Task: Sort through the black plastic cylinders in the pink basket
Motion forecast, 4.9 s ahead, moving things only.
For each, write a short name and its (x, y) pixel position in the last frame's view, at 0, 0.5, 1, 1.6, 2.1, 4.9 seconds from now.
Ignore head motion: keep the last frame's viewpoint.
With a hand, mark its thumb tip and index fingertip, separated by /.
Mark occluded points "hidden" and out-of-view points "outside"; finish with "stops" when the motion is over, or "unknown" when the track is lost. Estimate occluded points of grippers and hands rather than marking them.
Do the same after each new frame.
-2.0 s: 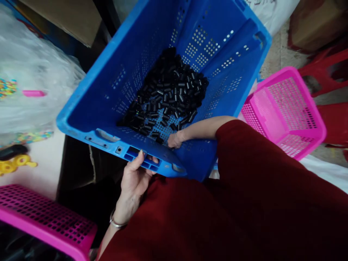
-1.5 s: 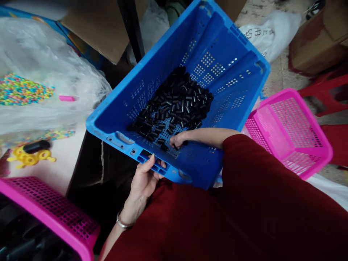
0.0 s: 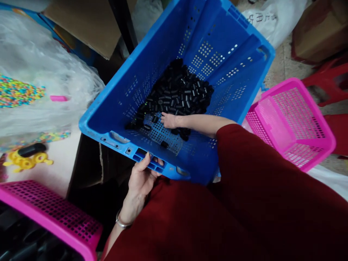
large blue plastic crate: (175, 100) (177, 100) (175, 99) (173, 107) (174, 106) (232, 52)
left hand: (151, 152)/(154, 158) (152, 154)/(154, 158) (152, 153)/(152, 156) (152, 155)/(154, 158) (154, 152)/(155, 158) outside
right hand: (167, 127)/(168, 129) (160, 112)/(156, 112) (143, 128)/(140, 127) (181, 112)/(176, 109) (215, 132)/(216, 127) (61, 145)/(48, 152)

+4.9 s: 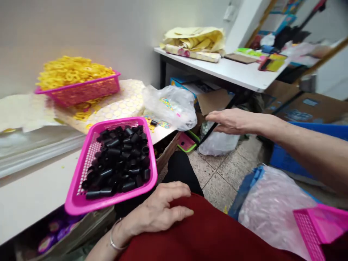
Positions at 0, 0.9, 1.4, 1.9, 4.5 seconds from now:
pink basket of black cylinders: (115, 163) (115, 163) (126, 165) (114, 162) (112, 160)

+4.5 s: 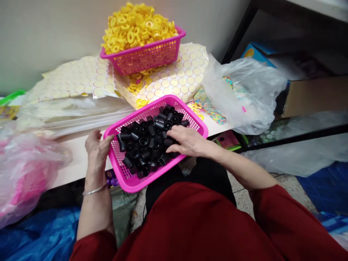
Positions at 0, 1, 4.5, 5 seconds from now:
pink basket of black cylinders: (153, 142) (125, 140) stops
left hand: (112, 133)/(103, 132) (168, 168)/(167, 155) unknown
right hand: (168, 147)/(171, 141) (198, 112)/(198, 113) (156, 140)/(152, 139) (141, 141)/(130, 142)

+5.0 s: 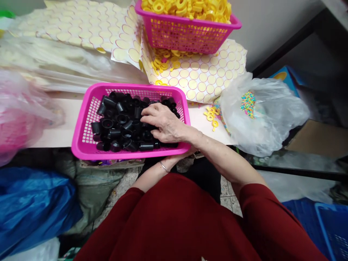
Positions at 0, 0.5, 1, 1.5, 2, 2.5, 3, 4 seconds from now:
black plastic cap: hidden (200, 139) (208, 150) hidden hidden hidden hidden hidden
black plastic cylinder: hidden (207, 112) (218, 151) (208, 149) (199, 117) (194, 114) stops
black plastic cap: hidden hidden (156, 118) (156, 118) (156, 118) (153, 122) (149, 126) (129, 129)
right hand: (154, 129)/(142, 125) (206, 114)/(201, 104) (223, 154)/(222, 145) (208, 154)/(206, 142) (197, 119)/(197, 114) (171, 128)/(166, 128) (181, 136)/(180, 139) (175, 136)/(174, 137)

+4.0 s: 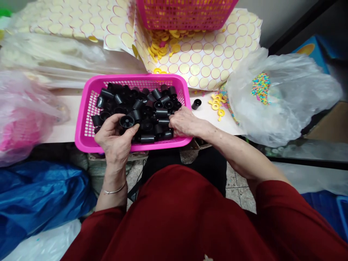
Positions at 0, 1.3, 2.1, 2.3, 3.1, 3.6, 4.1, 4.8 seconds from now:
black plastic cap: (127, 122) (99, 129) (150, 132) (151, 132) hidden hidden hidden hidden
black plastic cylinder: hidden hidden (158, 127) (160, 128) (200, 116) (198, 113) stops
black plastic cap: hidden hidden hidden hidden hidden hidden (124, 117) (117, 120)
left hand: (138, 123)/(127, 116) (116, 126)/(98, 123) (158, 136)/(154, 125) (160, 136)/(158, 125) (149, 130)/(146, 111) (137, 119)/(142, 114) (132, 116)/(128, 114) (131, 121)/(118, 115)
right hand: (177, 128)/(176, 129) (152, 126)/(146, 127) (156, 135)/(151, 126) (161, 135)/(154, 127) (190, 122)/(197, 101) (195, 115)/(197, 104) (160, 120)/(160, 124) (153, 125)/(148, 129)

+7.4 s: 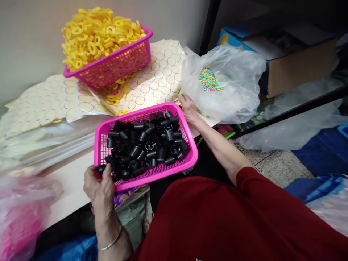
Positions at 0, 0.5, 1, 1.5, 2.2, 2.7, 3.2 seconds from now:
pink basket of black cylinders: (145, 145) (161, 141) (168, 139) stops
black plastic cap: (102, 170) (116, 154) (127, 147) (125, 149) (122, 151) (139, 148) (132, 151)
black plastic cylinder: hidden hidden hidden hidden hidden (146, 140) (152, 129)
left hand: (108, 164)/(99, 165) (124, 151)/(115, 150) (135, 145)/(127, 142) (132, 149)/(124, 146) (130, 148)/(121, 147) (147, 150)/(140, 143) (142, 150)/(135, 142)
right hand: (174, 106)/(174, 96) (208, 122)/(200, 121) (162, 135)/(154, 134) (175, 140)/(173, 145) (141, 143)/(136, 145) (150, 143)/(144, 138) (154, 132)/(149, 129)

